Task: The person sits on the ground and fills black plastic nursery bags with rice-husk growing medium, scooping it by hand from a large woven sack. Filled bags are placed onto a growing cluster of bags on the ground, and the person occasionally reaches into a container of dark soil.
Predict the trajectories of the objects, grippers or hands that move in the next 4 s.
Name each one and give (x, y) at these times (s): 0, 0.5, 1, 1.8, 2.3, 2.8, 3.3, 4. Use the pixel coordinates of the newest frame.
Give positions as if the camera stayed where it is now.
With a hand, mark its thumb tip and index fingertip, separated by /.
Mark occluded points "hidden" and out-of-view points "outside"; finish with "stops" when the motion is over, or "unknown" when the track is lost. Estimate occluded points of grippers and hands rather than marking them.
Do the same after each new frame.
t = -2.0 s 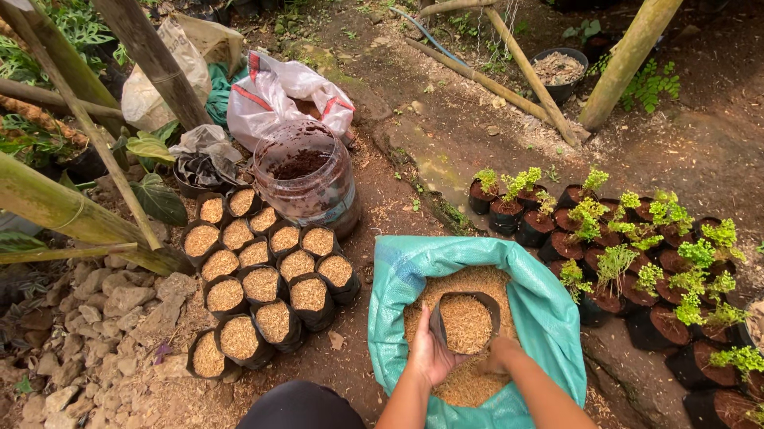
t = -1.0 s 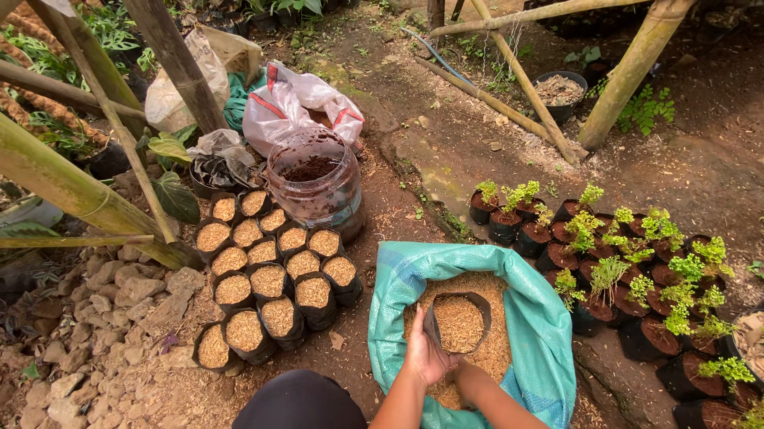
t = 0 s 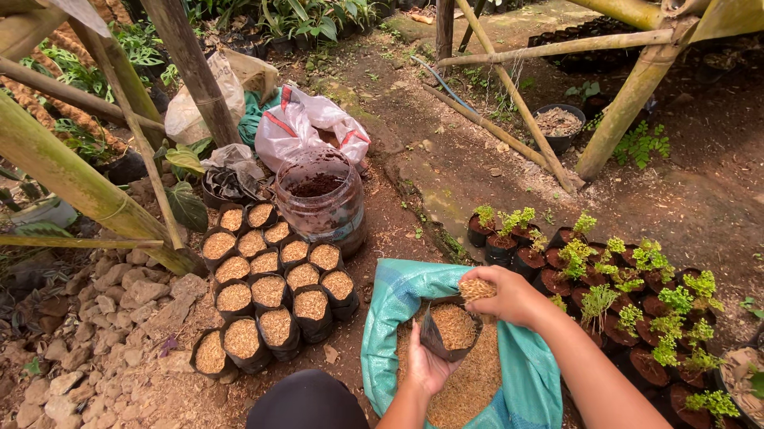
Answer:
black plastic nursery bag of rice husk: (450, 330) (459, 334) stops
left hand: (410, 306)/(452, 301) (422, 313)/(461, 308) (421, 315)/(456, 311) (430, 316)/(468, 316) (423, 314)/(470, 315) (421, 317)/(460, 316) (424, 316)/(466, 315) (424, 317)/(458, 317)
right hand: (468, 312)/(465, 287) (474, 339)/(454, 316) (474, 344)/(449, 313) (457, 324)/(450, 317) (467, 345)/(454, 341) (491, 340)/(469, 343) (490, 331)/(477, 323) (477, 336)/(465, 318)

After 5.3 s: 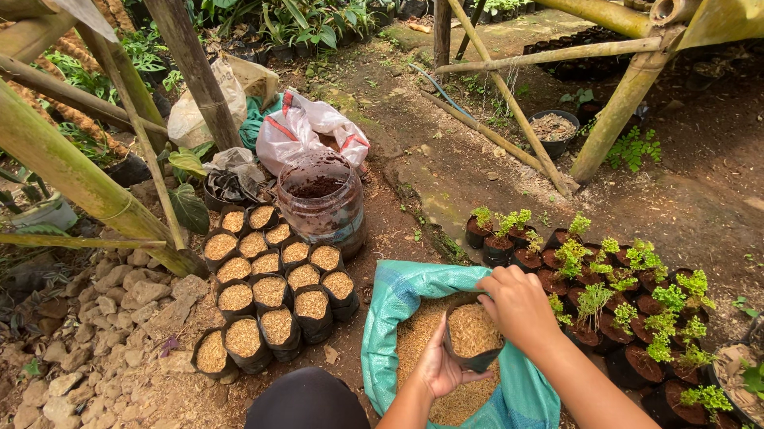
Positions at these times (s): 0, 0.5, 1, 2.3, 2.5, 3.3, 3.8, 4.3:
black plastic nursery bag of rice husk: (473, 334) (466, 329) (468, 327) (451, 319) (448, 322) (452, 323) (447, 319) (466, 327)
left hand: (444, 305)/(481, 314) (437, 305)/(464, 317) (435, 304)/(472, 312) (413, 301)/(451, 305) (410, 305)/(447, 307) (413, 305)/(447, 308) (410, 305)/(446, 305) (428, 307)/(463, 313)
right hand: (482, 301)/(483, 290) (479, 341)/(459, 331) (501, 321)/(478, 313) (492, 360)/(473, 349) (441, 385)/(442, 354) (444, 383)/(440, 381) (493, 327)/(490, 311) (472, 321)/(463, 303)

